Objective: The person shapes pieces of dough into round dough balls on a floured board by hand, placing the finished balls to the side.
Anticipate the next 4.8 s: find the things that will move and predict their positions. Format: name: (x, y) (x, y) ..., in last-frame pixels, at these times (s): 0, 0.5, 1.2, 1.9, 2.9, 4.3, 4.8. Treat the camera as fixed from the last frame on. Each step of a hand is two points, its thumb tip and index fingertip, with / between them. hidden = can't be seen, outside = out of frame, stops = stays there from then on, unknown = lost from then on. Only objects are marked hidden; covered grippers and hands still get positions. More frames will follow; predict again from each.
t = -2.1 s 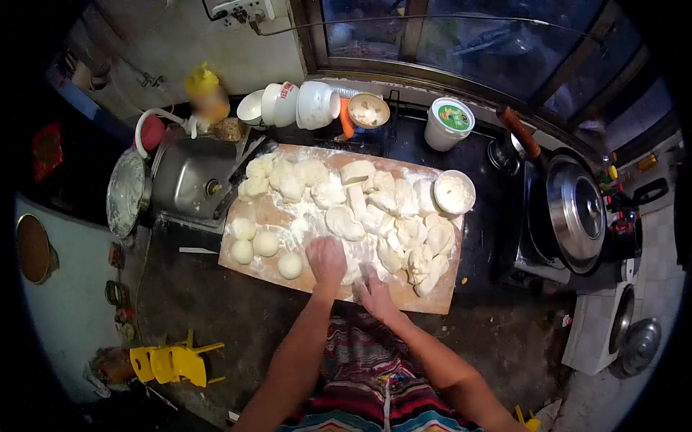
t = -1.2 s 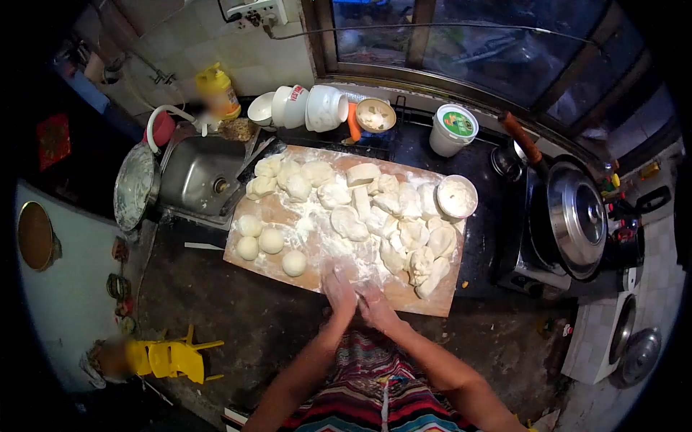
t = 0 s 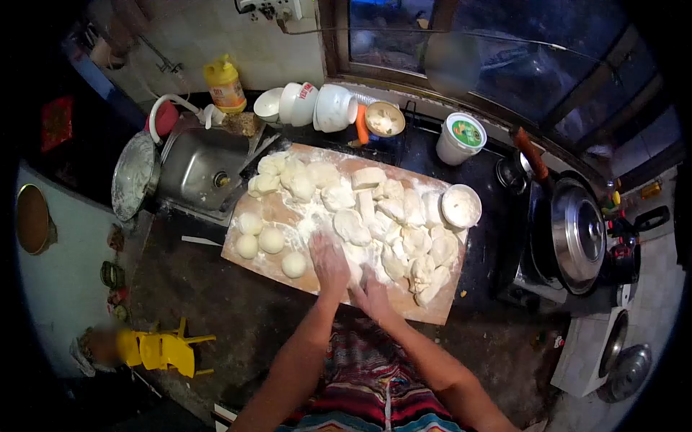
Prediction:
white dough piece: (354, 272) (353, 273) (357, 277) (358, 296) (361, 293) (356, 274) (360, 281)
left hand: (338, 247)/(327, 234) (336, 249)/(326, 237) (348, 263)/(341, 250) (348, 270)/(340, 255) (346, 270)/(339, 260) (331, 259)/(337, 245) (365, 280)/(354, 262)
right hand: (354, 286)/(363, 268) (355, 286)/(362, 270) (355, 286)/(359, 266) (355, 301)/(359, 281) (359, 300)/(362, 280) (365, 268)/(356, 258) (370, 263)/(358, 252)

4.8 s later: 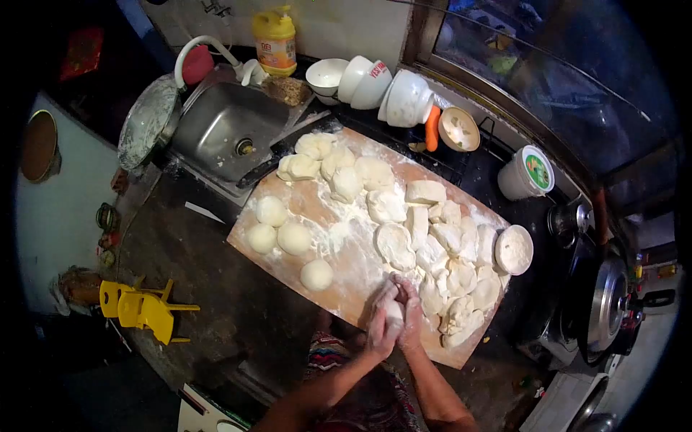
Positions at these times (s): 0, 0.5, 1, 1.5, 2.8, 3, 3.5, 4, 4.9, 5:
white dough piece: (394, 313) (328, 235) (301, 208) stops
white dough piece: (298, 167) (298, 167) (294, 169) (354, 154) (383, 302) (380, 303) (399, 285) (390, 309) (376, 301) (379, 302)
left hand: (404, 317)/(393, 292) (341, 242)/(325, 216) (300, 216)/(290, 193) (298, 206)/(293, 184) (394, 271)/(385, 270) (385, 265)/(374, 264) (404, 255)/(396, 259) (386, 327)/(383, 308) (364, 299)/(355, 294) (374, 283)/(366, 283)
right hand: (415, 298)/(399, 280) (385, 252)/(380, 244) (292, 173)/(285, 158) (342, 147)/(354, 132) (462, 332)/(466, 317) (461, 323)/(469, 314) (509, 297)/(509, 298) (501, 247)/(501, 243) (387, 319)/(401, 294) (386, 314)/(398, 289)

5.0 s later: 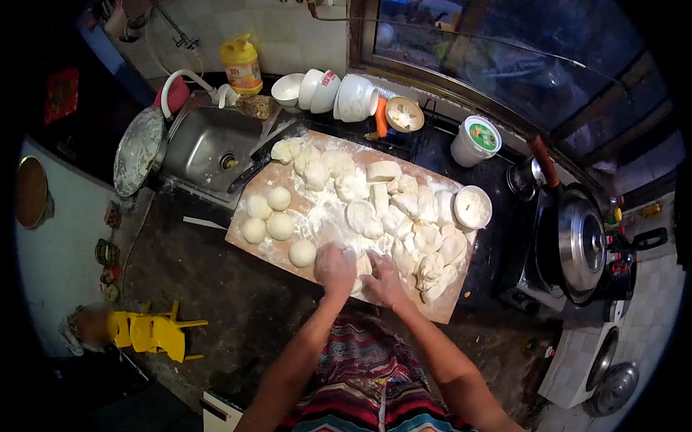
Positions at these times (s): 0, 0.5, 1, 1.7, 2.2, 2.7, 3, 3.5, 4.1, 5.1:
white dough piece: (359, 270) (366, 277) (363, 272) (362, 290) (363, 295) (363, 292) (362, 268) (363, 269) (365, 271) (362, 266)
left hand: (349, 250)/(343, 252) (356, 260)/(353, 265) (351, 250)/(354, 258) (351, 260)/(348, 262) (354, 265)/(351, 267) (350, 262)/(347, 264) (354, 237)/(346, 226) (354, 245)/(346, 231) (357, 256)/(352, 243) (349, 239)/(341, 228)
right hand: (364, 276)/(371, 254) (372, 286)/(371, 270) (368, 276)/(373, 262) (363, 294)/(361, 277) (362, 298)/(363, 280) (362, 297)/(363, 279) (362, 276)/(368, 263) stops

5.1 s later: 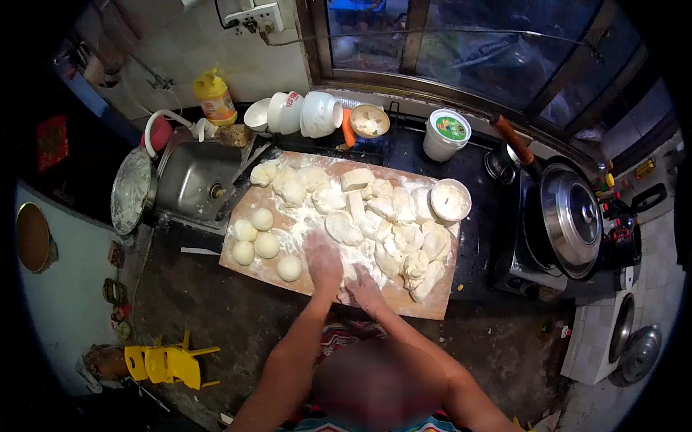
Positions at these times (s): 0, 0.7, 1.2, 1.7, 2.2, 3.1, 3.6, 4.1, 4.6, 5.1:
white dough piece: (347, 273) (350, 297) (353, 293) (358, 290) (355, 287) (351, 272) (349, 272) (348, 271) (347, 282) (346, 271)
left hand: (332, 249)/(323, 239) (340, 275)/(336, 265) (343, 272)/(339, 265) (352, 274)/(344, 264) (348, 272)/(341, 261) (331, 247)/(322, 238) (335, 252)/(326, 242) (329, 248)/(321, 238) (346, 286)/(331, 271) (341, 274)/(333, 258)
right hand: (349, 283)/(354, 267) (349, 301)/(347, 283) (354, 300)/(354, 279) (358, 295)/(358, 275) (355, 293)/(356, 274) (351, 284)/(360, 265) (348, 284)/(358, 265) (347, 287)/(356, 268) (354, 296)/(353, 278) (363, 270)/(363, 262)

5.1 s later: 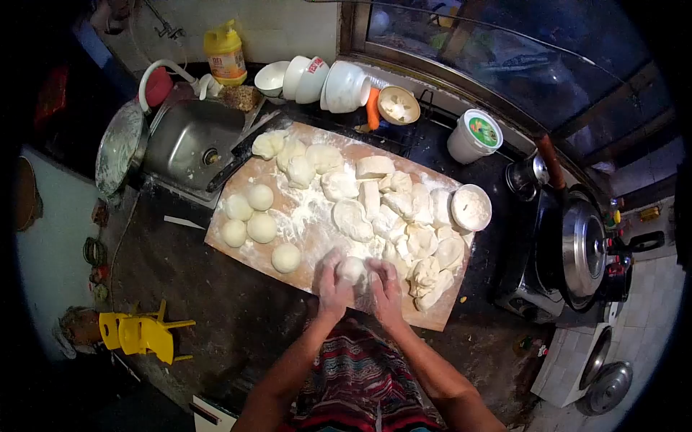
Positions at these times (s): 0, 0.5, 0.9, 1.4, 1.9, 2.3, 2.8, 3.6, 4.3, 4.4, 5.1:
white dough piece: (353, 271) (352, 271) (351, 266) (357, 273) (321, 266) (242, 179) stops
white dough piece: (269, 144) (269, 144) (269, 144) (269, 144) (269, 144) (269, 144) (273, 143) (320, 265) (348, 269) (352, 261) (359, 269)
white dough lump: (301, 171) (301, 171) (301, 171) (301, 171) (301, 171) (301, 171) (307, 215) (401, 259) (423, 244) stops
left hand: (346, 273)/(338, 254) (338, 269)/(345, 248) (338, 268)/(341, 243) (351, 276)/(344, 257) (340, 275)/(323, 248) (249, 184)/(240, 168) (261, 155)/(270, 131) (325, 247)/(336, 239) (357, 240)/(350, 241) (351, 225)/(346, 229) (356, 244)/(352, 247)
right hand: (374, 274)/(373, 264) (367, 249)/(355, 240) (364, 252)/(352, 238) (377, 249)/(363, 234) (356, 245)/(345, 230) (311, 208)/(314, 201) (304, 225)/(308, 199) (421, 245)/(405, 238) (370, 276)/(370, 263) (361, 273)/(363, 260) (358, 273)/(370, 263)

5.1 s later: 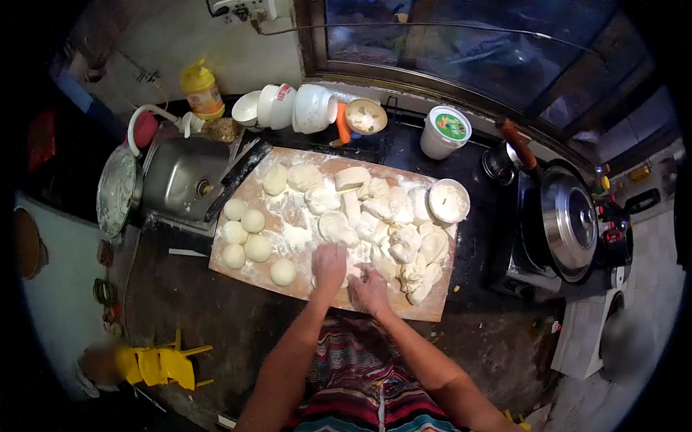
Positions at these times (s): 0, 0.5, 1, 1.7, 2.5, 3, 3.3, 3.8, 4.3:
white dough piece: (350, 273) (323, 283) (354, 284) (350, 301) (346, 277) (343, 286) (352, 284) (349, 284) (342, 273)
left hand: (343, 251)/(340, 254) (339, 245)/(338, 252) (348, 267)/(342, 267) (337, 276)/(333, 280) (338, 248)/(333, 249) (346, 256)/(344, 263) (338, 253)/(336, 261) (339, 255)/(338, 261) (321, 241)/(307, 230)
right hand: (348, 278)/(359, 266) (412, 276)/(417, 263) (354, 296)/(358, 282) (350, 302)/(350, 285) (347, 287)/(356, 273) (391, 299)/(392, 298) (412, 274)/(417, 267) (362, 293)/(368, 274) (347, 291)/(353, 274)

